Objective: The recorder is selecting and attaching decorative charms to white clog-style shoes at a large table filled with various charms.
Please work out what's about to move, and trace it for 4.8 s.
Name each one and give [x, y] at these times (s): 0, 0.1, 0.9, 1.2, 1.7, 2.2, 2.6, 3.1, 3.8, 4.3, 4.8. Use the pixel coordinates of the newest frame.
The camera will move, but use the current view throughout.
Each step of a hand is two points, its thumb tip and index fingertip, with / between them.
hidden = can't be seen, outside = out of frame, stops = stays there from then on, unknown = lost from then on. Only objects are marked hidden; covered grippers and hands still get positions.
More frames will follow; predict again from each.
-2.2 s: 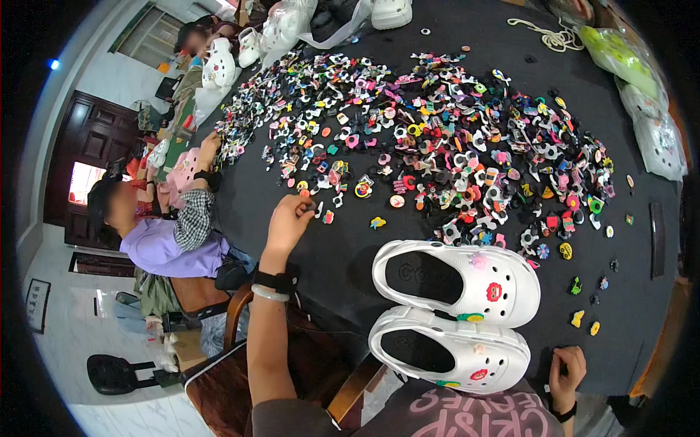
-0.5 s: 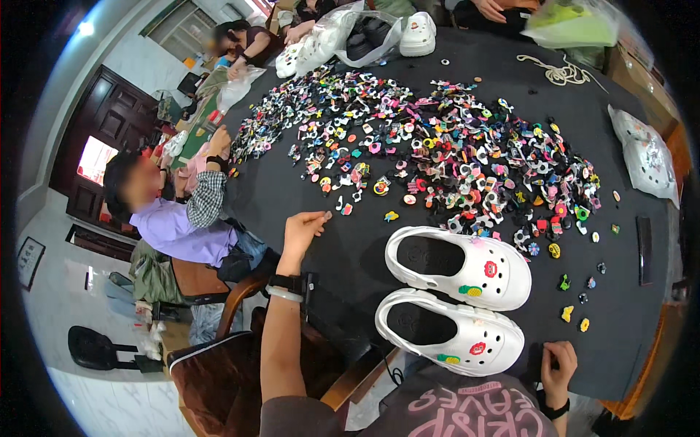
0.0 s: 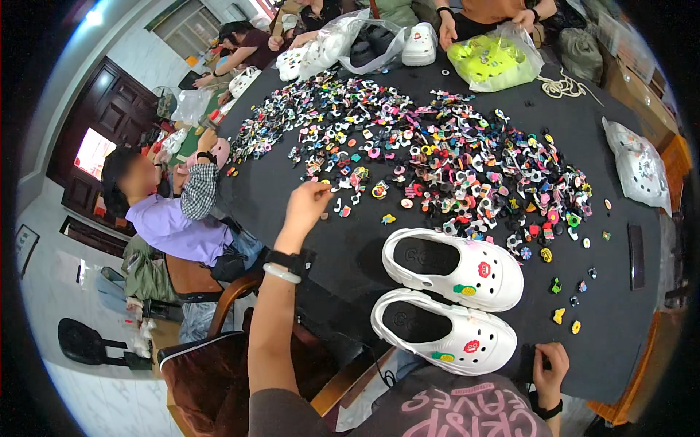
brown cookie charm: [325, 215] [325, 215] [325, 215] [327, 220] [371, 295] [499, 369] [594, 291] [599, 265] stops
left hand: [329, 195]/[328, 188] [349, 202]/[344, 194] [323, 201]/[319, 197] [329, 225]/[323, 217] [378, 302]/[367, 279] [478, 388]/[495, 373] [461, 368]/[473, 347] [330, 335]/[317, 322] [351, 217]/[351, 199] [412, 168]/[416, 157] [374, 161]/[373, 156]
right hand: [540, 353]/[541, 350] [540, 353]/[542, 349] [537, 354]/[538, 350] [539, 352]/[540, 350] [529, 354]/[530, 350] [496, 386]/[494, 372] [595, 294]/[593, 294] [604, 265]/[605, 270] [525, 368]/[530, 352] [528, 370]/[528, 361] [529, 371]/[528, 361]

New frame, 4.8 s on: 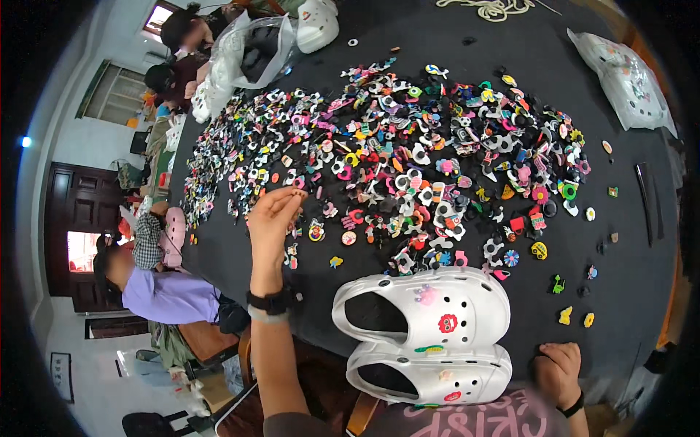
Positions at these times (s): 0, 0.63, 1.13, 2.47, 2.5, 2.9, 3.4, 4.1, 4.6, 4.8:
tan striped oval charm: [303, 193] [387, 357] [481, 414] [613, 233] [612, 234] [620, 247] stops
left hand: [298, 198]/[297, 190] [384, 377]/[377, 360] [468, 424]/[493, 412] [419, 367]/[417, 345] [419, 367]/[417, 345] [411, 372]/[396, 344] [288, 342]/[264, 314] [334, 208]/[342, 188] [334, 209]/[336, 182] [355, 228]/[361, 202]
right hand: [544, 366]/[540, 362] [531, 368]/[533, 354] [493, 424]/[488, 399] [620, 234]/[617, 230] [621, 234]/[617, 230] [610, 319]/[610, 307] [539, 361]/[539, 357] [541, 366]/[539, 363] stops

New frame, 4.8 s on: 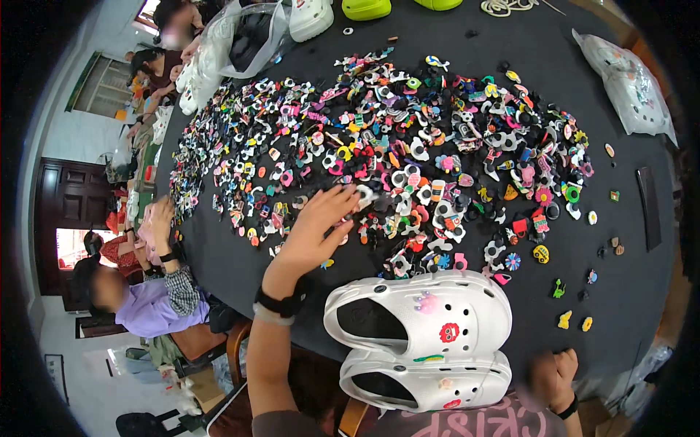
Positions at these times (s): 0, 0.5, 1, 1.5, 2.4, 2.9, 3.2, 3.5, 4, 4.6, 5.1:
left hand: [347, 226]/[354, 198] [306, 230]/[310, 215] [298, 242]/[306, 223] [294, 254]/[304, 241] [334, 215]/[354, 192] [311, 189]/[323, 167] [285, 195]/[289, 174] [322, 189]/[328, 169] [309, 177]/[315, 162] [294, 175]/[295, 167] [326, 190]/[321, 173]

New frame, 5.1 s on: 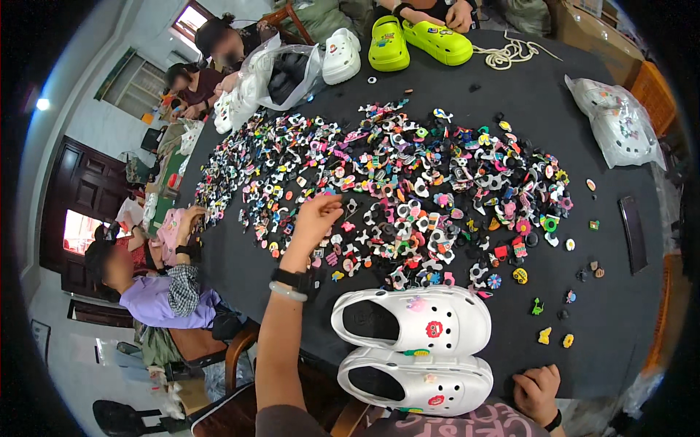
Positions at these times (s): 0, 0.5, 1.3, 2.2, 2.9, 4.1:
left hand: [343, 216]/[341, 202] [311, 214]/[306, 203] [351, 220]/[346, 215] [298, 211]/[296, 196] [300, 195]/[299, 182] [320, 202]/[307, 172]

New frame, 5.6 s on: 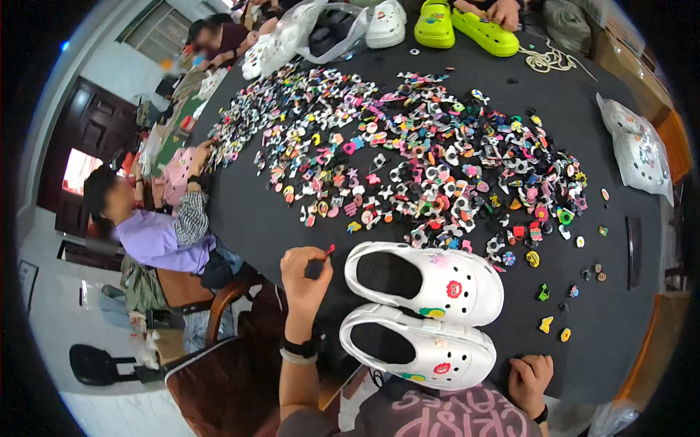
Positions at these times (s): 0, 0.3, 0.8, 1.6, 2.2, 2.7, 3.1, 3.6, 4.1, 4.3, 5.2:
red bow charm: [330, 250] [336, 254] [330, 252] [403, 387] [608, 283] [594, 240] [597, 240] stops
red handbag charm: [518, 232] [518, 232] [518, 232] [518, 232] [518, 232] [518, 232] [518, 232] [518, 232] [518, 232] [518, 232] [526, 213]
red handbag charm: [535, 226] [535, 226] [535, 226] [535, 226] [535, 226] [535, 226] [535, 226] [535, 226] [535, 226] [535, 226] [561, 235]
left hand: [324, 260]/[321, 257] [340, 264]/[331, 261] [341, 261]/[330, 258] [401, 393]/[391, 393] [449, 374]/[460, 370] [431, 357]/[438, 348] [435, 357]/[440, 350] [271, 303]/[271, 288] [444, 213]/[453, 198] [493, 227]/[500, 216] [526, 205]/[524, 198]
right hand: [516, 369]/[516, 362] [520, 366]/[520, 361] [521, 367]/[520, 362] [494, 392]/[500, 371] [614, 287]/[609, 287] [599, 239]/[597, 245] [605, 239]/[605, 248] [542, 378]/[545, 368] [532, 364]/[537, 361] [539, 378]/[543, 361] [565, 236]/[562, 227]

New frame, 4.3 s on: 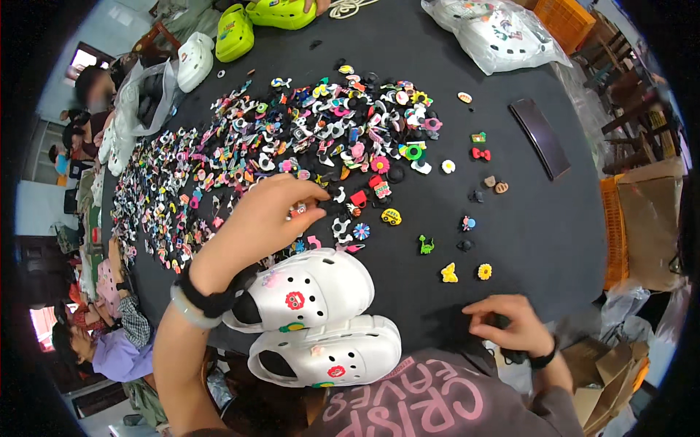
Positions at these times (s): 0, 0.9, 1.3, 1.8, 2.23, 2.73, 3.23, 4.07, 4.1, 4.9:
red handbag charm: [359, 199] [355, 177] [393, 194] [401, 195] [397, 192] [391, 192] [391, 192] [391, 192] [389, 190] [350, 146]
red handbag charm: [376, 181] [418, 172] [423, 190] stops
left hand: [317, 216]/[322, 198] [349, 170]/[347, 162] [389, 188]/[388, 185] [398, 195]/[397, 178] [389, 196]/[392, 183] [371, 174]/[372, 169] [341, 178]/[343, 170] [358, 208]/[361, 192] [357, 208]/[360, 190] [354, 155]/[345, 142]
right hand: [472, 332]/[466, 313] [425, 170]/[419, 162] [426, 186]/[420, 179] [419, 186]/[413, 177] [483, 283]/[477, 268] [505, 311]/[498, 300] [498, 306]/[493, 297] [494, 299]/[492, 292] stops

